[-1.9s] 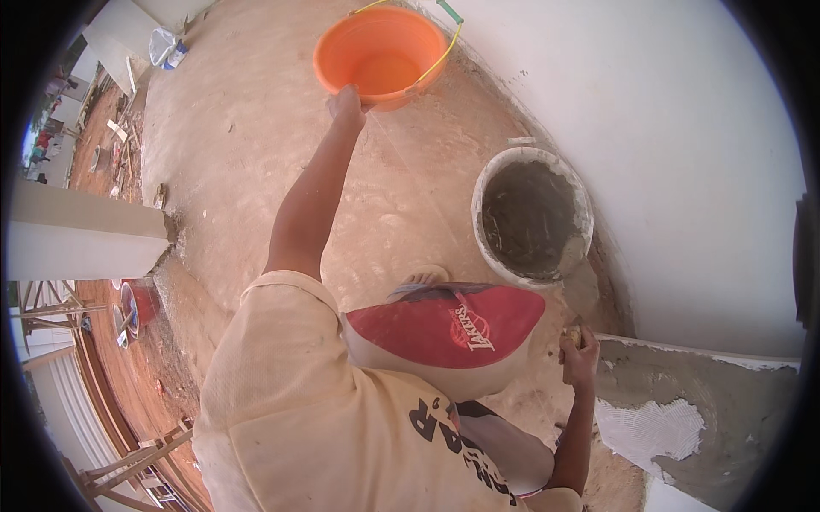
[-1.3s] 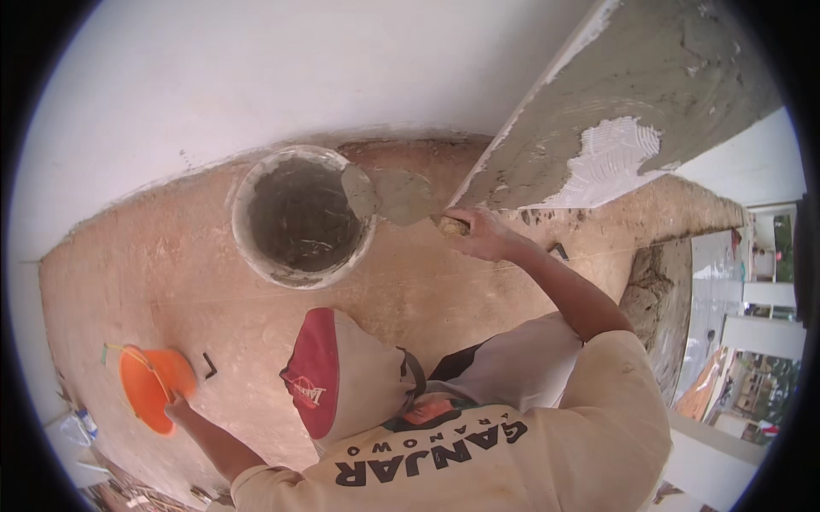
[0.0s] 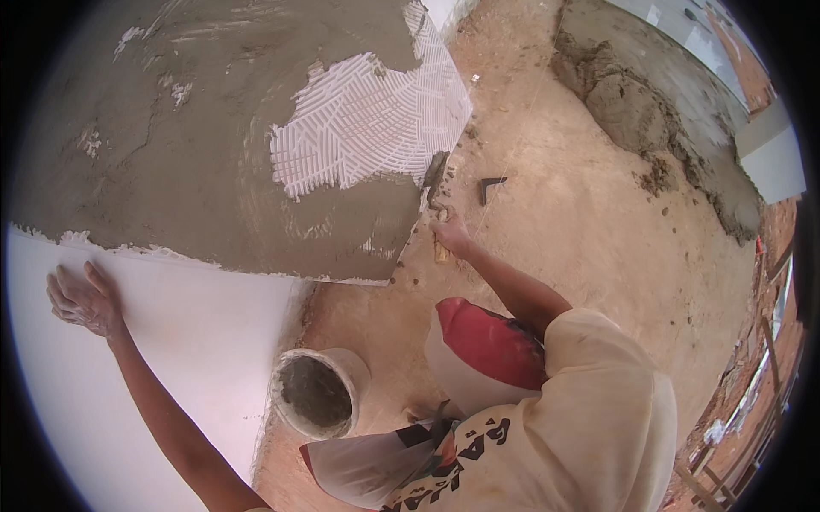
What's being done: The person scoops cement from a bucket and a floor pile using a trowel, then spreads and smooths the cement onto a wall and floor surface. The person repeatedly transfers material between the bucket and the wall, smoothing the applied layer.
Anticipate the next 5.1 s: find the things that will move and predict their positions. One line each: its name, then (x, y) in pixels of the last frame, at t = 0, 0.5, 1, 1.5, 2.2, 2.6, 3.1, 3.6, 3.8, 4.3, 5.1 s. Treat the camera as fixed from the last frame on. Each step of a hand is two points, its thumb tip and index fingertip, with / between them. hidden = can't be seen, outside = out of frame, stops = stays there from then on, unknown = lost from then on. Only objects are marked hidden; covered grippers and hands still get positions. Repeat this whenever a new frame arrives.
wooden-handled trowel: (436, 195) (399, 195) (443, 180) (371, 173) (356, 231) (397, 175) (389, 193) (399, 172) (385, 168) (341, 156) (385, 82)
right hand: (434, 223)/(440, 210) (387, 232)/(405, 210) (433, 211)/(436, 208) (376, 219)/(388, 192) (385, 258)/(387, 236) (408, 213)/(416, 196) (377, 234)/(378, 222) (389, 213)/(390, 204) (372, 214)/(374, 208) (360, 213)/(364, 189) (413, 122)/(418, 112)

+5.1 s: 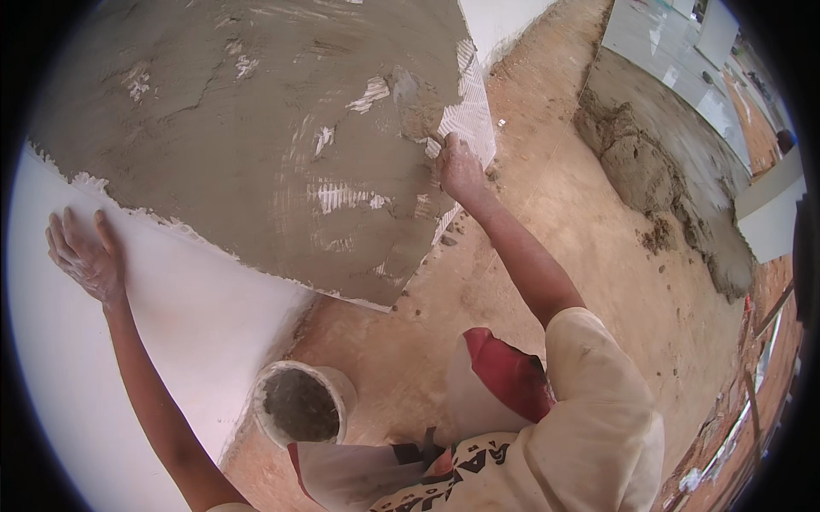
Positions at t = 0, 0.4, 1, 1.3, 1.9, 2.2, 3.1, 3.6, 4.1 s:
wooden-handled trowel: (422, 115) (437, 175) (397, 213) (414, 235) (429, 218) (450, 232) (446, 237) (432, 242) (465, 215)
right hand: (441, 158)/(448, 149) (435, 201)/(437, 196) (407, 251)/(408, 241) (401, 263)/(402, 259) (420, 246)/(420, 246) (442, 249)/(441, 251) (440, 265)/(439, 263) (418, 268)/(419, 269) (458, 231)/(458, 232)

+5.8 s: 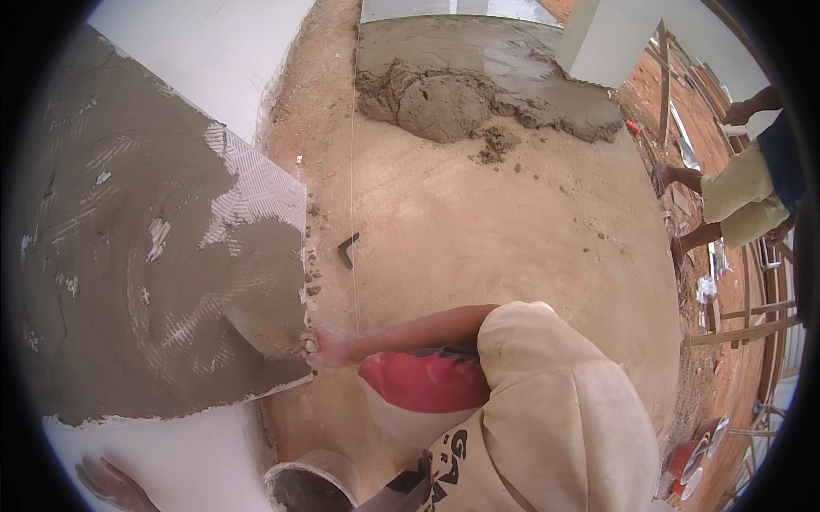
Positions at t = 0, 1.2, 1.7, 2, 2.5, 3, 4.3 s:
white cement bucket: (313, 485) (311, 488) (306, 472) (313, 467) (324, 468) (323, 466) (309, 493)
wooden-handled trowel: (272, 334) (272, 430) (297, 442) (298, 420) (342, 455) (344, 477) (310, 278)
left hand: (98, 460)/(78, 461) outside (288, 497)/(282, 491) (291, 489)/(280, 484) (301, 500)/(289, 492) (301, 503)/(290, 497) outside
right hand: (305, 356)/(306, 350) (299, 413)/(287, 399) (303, 413)/(288, 411) (310, 405)/(310, 401) (354, 445)/(352, 443) (359, 458)/(351, 457) (356, 288)/(360, 282)

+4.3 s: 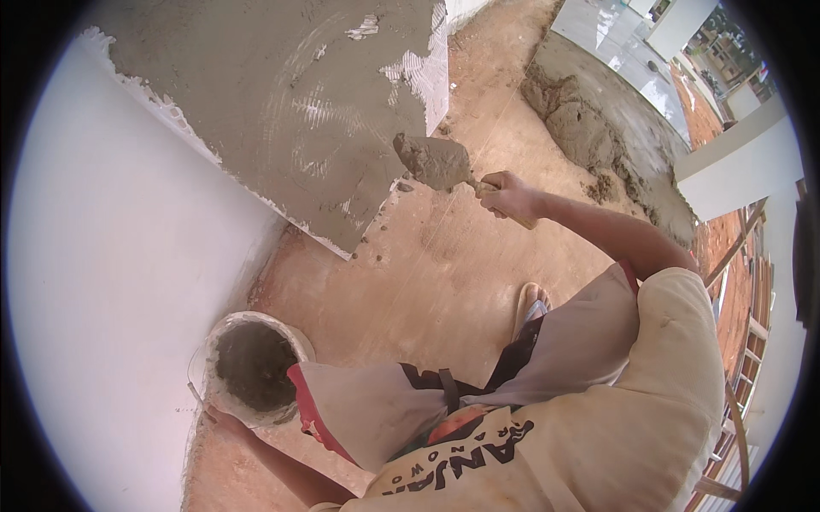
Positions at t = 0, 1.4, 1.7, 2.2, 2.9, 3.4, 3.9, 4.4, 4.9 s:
white cement bucket: (256, 367) (274, 335) stops
wooden-handled trowel: (447, 168) (413, 137) (439, 120) (421, 142) (435, 119) (441, 129) (440, 101) (439, 135) (406, 92)
right hand: (482, 201)/(482, 202) (401, 158)/(415, 156) (433, 143)/(444, 144) (410, 163)/(419, 167) (420, 143)/(417, 145) (436, 144)/(436, 146) (429, 122)/(428, 124) (431, 153)/(431, 155) (400, 126)/(406, 123)

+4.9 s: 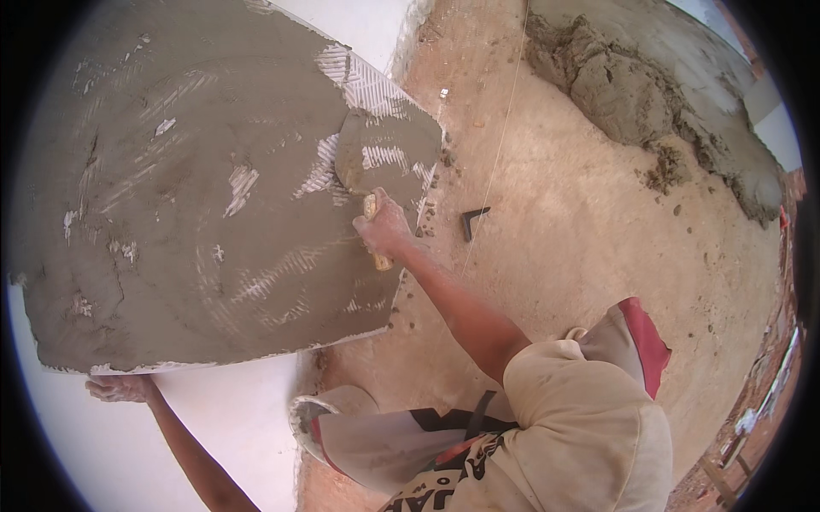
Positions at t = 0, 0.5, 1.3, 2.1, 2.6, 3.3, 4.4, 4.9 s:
wooden-handled trowel: (357, 169) (343, 185) (398, 146) (370, 112) (375, 127) (375, 216) hidden hidden
left hand: (114, 350)/(90, 371) (114, 351)/(89, 371) (115, 350)/(89, 371) (113, 352)/(89, 372) (113, 355)/(90, 372) (120, 354)/(95, 371) outside (646, 446)/(635, 408)
right hand: (364, 218)/(375, 202) (350, 235)/(363, 212) (402, 185)/(416, 161) (368, 161)/(381, 139) (388, 173)/(399, 152) (371, 258)/(379, 249) unknown

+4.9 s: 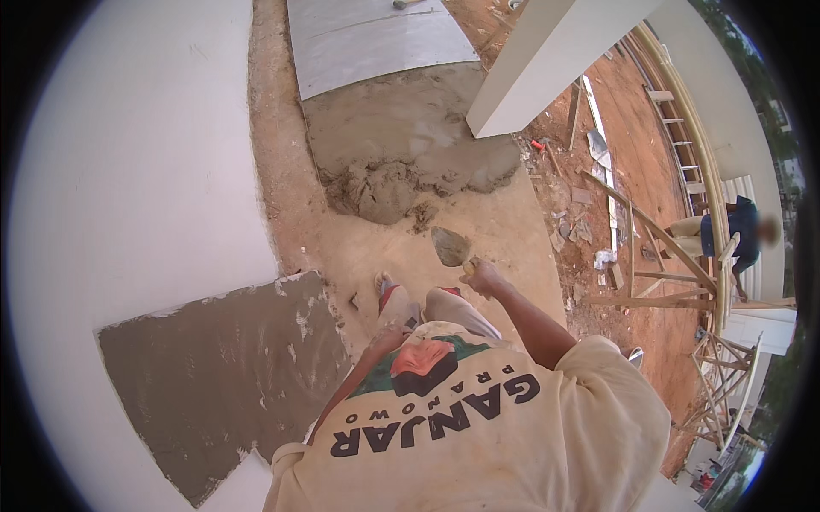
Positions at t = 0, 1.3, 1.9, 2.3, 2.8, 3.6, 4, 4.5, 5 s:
wooden-handled trowel: (454, 252) (455, 157) (406, 156) (402, 169) (403, 182) (399, 186) (428, 135) (454, 111) (454, 120)
left hand: (410, 337)/(410, 333) (401, 257)/(401, 259) (372, 170)/(371, 169) (373, 178)/(372, 164) (368, 185)/(363, 173) (369, 189)/(368, 175) (366, 193)/(362, 180) (368, 187)/(368, 173) (369, 185)/(369, 170)
right hand: (461, 280)/(469, 271) (467, 174)/(475, 171) (426, 162)/(426, 156) (422, 173)/(421, 167) (423, 186)/(422, 179) (415, 191)/(416, 192) (437, 150)/(440, 145) (454, 131)/(462, 124) (453, 134)/(461, 130)

